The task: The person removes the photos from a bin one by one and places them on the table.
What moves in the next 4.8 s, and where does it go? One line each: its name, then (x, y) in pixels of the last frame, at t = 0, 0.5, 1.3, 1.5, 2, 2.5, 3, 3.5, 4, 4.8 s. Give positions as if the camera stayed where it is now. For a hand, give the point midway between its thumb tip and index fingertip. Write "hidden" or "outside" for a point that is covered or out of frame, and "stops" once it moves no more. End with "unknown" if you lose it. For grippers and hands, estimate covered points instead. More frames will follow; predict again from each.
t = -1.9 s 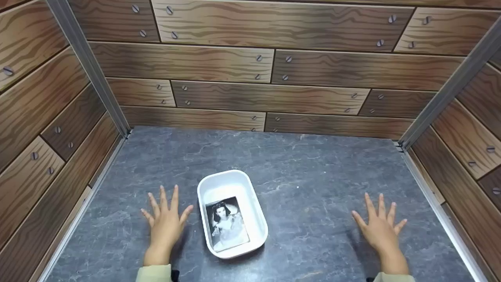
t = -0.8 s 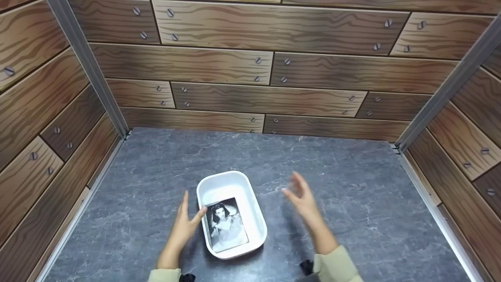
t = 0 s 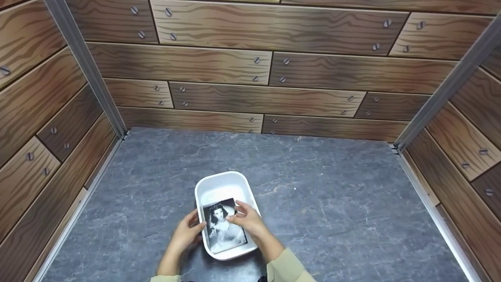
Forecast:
black-and-white photo of a woman: (225, 225) (225, 224) (222, 223) (222, 222) (233, 193) (278, 172) (275, 183) stops
right hand: (240, 211) (240, 215) (239, 213) (240, 213) (255, 194) (293, 177) (292, 187) (293, 186) (296, 186) (257, 186)

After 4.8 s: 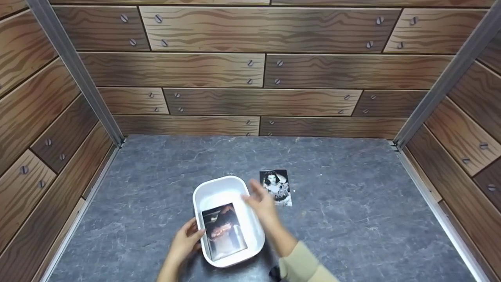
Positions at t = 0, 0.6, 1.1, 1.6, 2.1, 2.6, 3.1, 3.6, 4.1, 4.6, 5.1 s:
dark photo with red-orange scene: (224, 230) (224, 231) (223, 231) (223, 232) (222, 231) (220, 227) (224, 211) (270, 176) (312, 177) (309, 185) (307, 186)
right hand: (255, 190) (241, 219) (239, 224) (241, 224) (239, 224) (240, 224) (246, 210) (290, 181) (330, 183) (327, 189) (327, 192)

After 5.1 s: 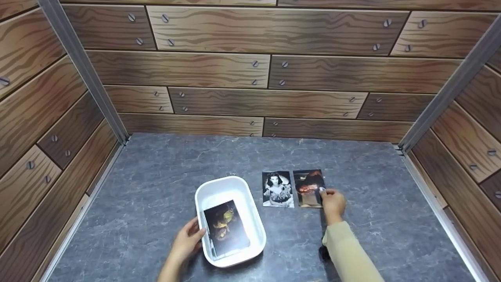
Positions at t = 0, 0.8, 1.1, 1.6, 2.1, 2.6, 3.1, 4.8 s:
right hand: (329, 195) (330, 181) (296, 176) (243, 215) (242, 220) stops

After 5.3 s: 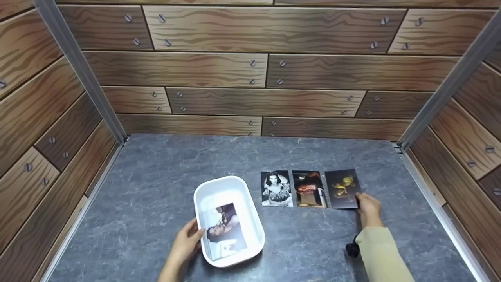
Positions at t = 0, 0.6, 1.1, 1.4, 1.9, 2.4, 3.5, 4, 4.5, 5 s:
color portrait photo: (224, 231) (224, 231) (224, 231) (224, 231) (224, 231) (224, 231) (224, 231) (222, 227) (221, 223) (230, 205)
right hand: (364, 196) (361, 197) (362, 197) (358, 184) (295, 175) (245, 212) (239, 222) (240, 219) (240, 217) (253, 204)

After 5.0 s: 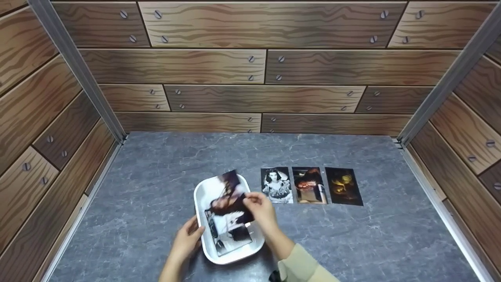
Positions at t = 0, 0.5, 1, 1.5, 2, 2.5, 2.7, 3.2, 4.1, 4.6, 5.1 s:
color portrait photo: (230, 202) (281, 193) (282, 213) (279, 221) (281, 224) stops
right hand: (253, 201) (301, 197) (303, 216) (299, 224) (304, 228) (304, 223) (303, 215) (265, 197) (239, 219) stops

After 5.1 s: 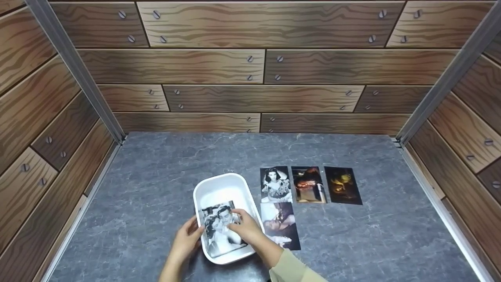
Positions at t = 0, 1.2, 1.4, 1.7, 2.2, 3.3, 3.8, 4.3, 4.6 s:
black-and-white photo of a couple: (224, 229) (229, 208) (250, 198) (287, 196) (320, 212) (317, 221) stops
right hand: (238, 219) (251, 209) (271, 201) (306, 201) (334, 214) (338, 224) (334, 213) (291, 195) (255, 206)

